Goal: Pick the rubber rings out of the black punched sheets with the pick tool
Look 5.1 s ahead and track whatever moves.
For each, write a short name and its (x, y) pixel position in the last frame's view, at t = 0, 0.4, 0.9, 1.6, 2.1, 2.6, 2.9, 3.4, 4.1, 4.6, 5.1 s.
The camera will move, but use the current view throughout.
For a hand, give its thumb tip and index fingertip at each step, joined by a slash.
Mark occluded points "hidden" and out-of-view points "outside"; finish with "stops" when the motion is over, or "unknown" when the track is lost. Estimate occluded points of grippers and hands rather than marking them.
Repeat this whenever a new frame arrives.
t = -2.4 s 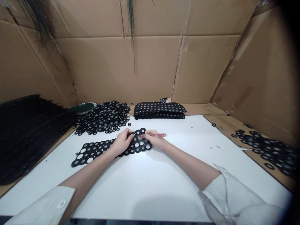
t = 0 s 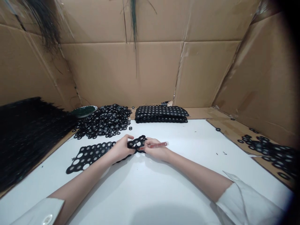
pink pick tool: (155, 146) (154, 149) (157, 144) (155, 146) (156, 146) (157, 144) (161, 139) (161, 142) (156, 146) (156, 148) (158, 144)
left hand: (135, 151)/(134, 140) (135, 150)/(134, 138) (132, 151)/(132, 150) (134, 151)/(133, 151) (137, 149)/(133, 150) (139, 146)/(134, 145) (139, 147)/(136, 146) (138, 139)/(137, 138) (139, 139)/(138, 142) (139, 140)/(138, 142) (141, 139)/(136, 144)
right hand: (144, 148)/(148, 151) (143, 150)/(147, 153) (144, 149)/(148, 151) (143, 150)/(146, 152) (143, 148)/(147, 151) (146, 149)/(147, 152) (146, 141)/(149, 146) (147, 137)/(150, 144) (146, 140)/(150, 146) (146, 142)/(145, 147) (146, 140)/(148, 144)

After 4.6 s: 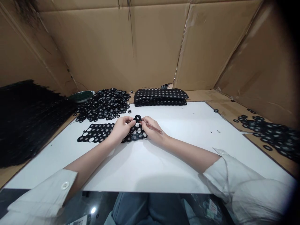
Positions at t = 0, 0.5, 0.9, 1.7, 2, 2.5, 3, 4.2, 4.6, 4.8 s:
black punched rubber sheet: (112, 132) (111, 133) (109, 134) (110, 133) (107, 134) (106, 135) (108, 135) (110, 134) stops
pink pick tool: (152, 128) (155, 124) (157, 124) (153, 126) (157, 123) (153, 128) (166, 123) (163, 130) (162, 131) (156, 135)
left hand: (137, 121)/(136, 123) (138, 120)/(134, 124) (134, 119)/(136, 118) (137, 121)/(137, 122) (132, 120)/(128, 121) (126, 119)/(132, 117) (140, 127)/(137, 125) (140, 129)/(136, 131) (140, 129)/(139, 130) (143, 131)/(140, 133)
right hand: (143, 122)/(143, 127) (143, 121)/(146, 124) (145, 118)/(149, 123) (144, 119)/(146, 123) (143, 118)/(147, 122) (140, 124)/(142, 128) (152, 117)/(155, 122) (148, 125)/(152, 130) (148, 127)/(149, 131) (147, 129)/(145, 131)

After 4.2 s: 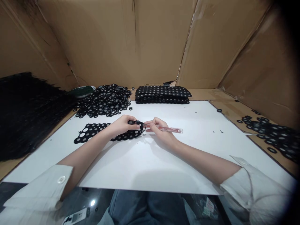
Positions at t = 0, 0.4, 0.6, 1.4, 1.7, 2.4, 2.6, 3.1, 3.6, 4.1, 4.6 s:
black punched rubber sheet: (110, 131) (110, 131) (111, 130) (114, 131) (113, 131) (115, 133) (115, 135) (114, 133) (118, 134) stops
pink pick tool: (165, 129) (163, 130) (158, 133) (167, 118) (164, 120) stops
left hand: (141, 126)/(137, 129) (142, 126)/(140, 127) (144, 128)/(141, 131) (139, 120)/(139, 115) (138, 118)/(138, 114) (127, 111)/(130, 115) (111, 104)/(116, 108) (145, 128)/(144, 133) (126, 111)/(127, 118) (137, 123)/(134, 129) (137, 125)/(135, 130)
right hand: (150, 122)/(153, 128) (150, 125)/(151, 129) (149, 126)/(147, 128) (169, 117)/(165, 117) (163, 115)/(160, 115) (146, 136)/(147, 137) (144, 135)/(147, 137) (145, 129)/(145, 133) (146, 133)/(146, 133) (149, 137)/(148, 128) (142, 133)/(141, 128)

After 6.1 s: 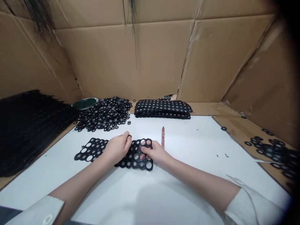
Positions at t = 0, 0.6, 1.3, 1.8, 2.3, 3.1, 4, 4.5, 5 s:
black punched rubber sheet: (115, 153) (118, 153) (120, 154) (122, 151) (124, 147) (126, 152) stops
left hand: (130, 138)/(128, 143) (140, 149)/(137, 152) (140, 147)/(136, 151) (126, 133)/(123, 142) (141, 150)/(139, 157) (131, 136)/(129, 147) (146, 154)/(142, 162) (135, 144)/(132, 150) (143, 153)/(139, 157)

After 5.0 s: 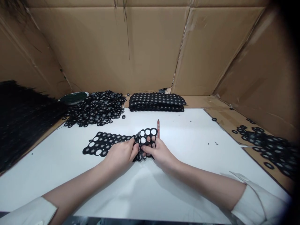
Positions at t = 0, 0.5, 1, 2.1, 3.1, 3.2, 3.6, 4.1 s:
small black rubber ring: hidden hidden hidden (132, 166) (132, 166) (132, 166) (132, 166) (123, 122)
left hand: (138, 146)/(134, 150) (133, 140)/(130, 145) (125, 129)/(125, 137) (140, 147)/(139, 149) (97, 109)/(91, 101) (98, 110)/(94, 102) (139, 167)/(129, 165) (122, 123)/(122, 130)

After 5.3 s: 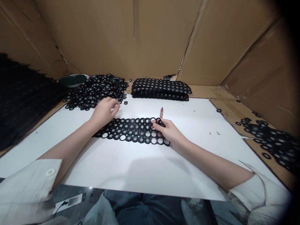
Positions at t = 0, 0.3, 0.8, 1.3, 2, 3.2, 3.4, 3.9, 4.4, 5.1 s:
left hand: (119, 107)/(121, 106) (131, 119)/(133, 120) (146, 127)/(140, 130) (146, 135)/(144, 140) (143, 144)/(141, 147) (138, 135)/(135, 140) (138, 132)/(135, 140) (144, 131)/(141, 138) (139, 117)/(132, 126) (146, 126)/(142, 132)
right hand: (152, 124)/(151, 124) (153, 123)/(152, 123) (147, 133)/(147, 131) (147, 132)/(148, 131) (148, 127)/(148, 130) (140, 137)/(141, 140) (141, 136)/(142, 138) (141, 133)/(142, 140) (147, 133)/(151, 135) (146, 130)/(143, 135)

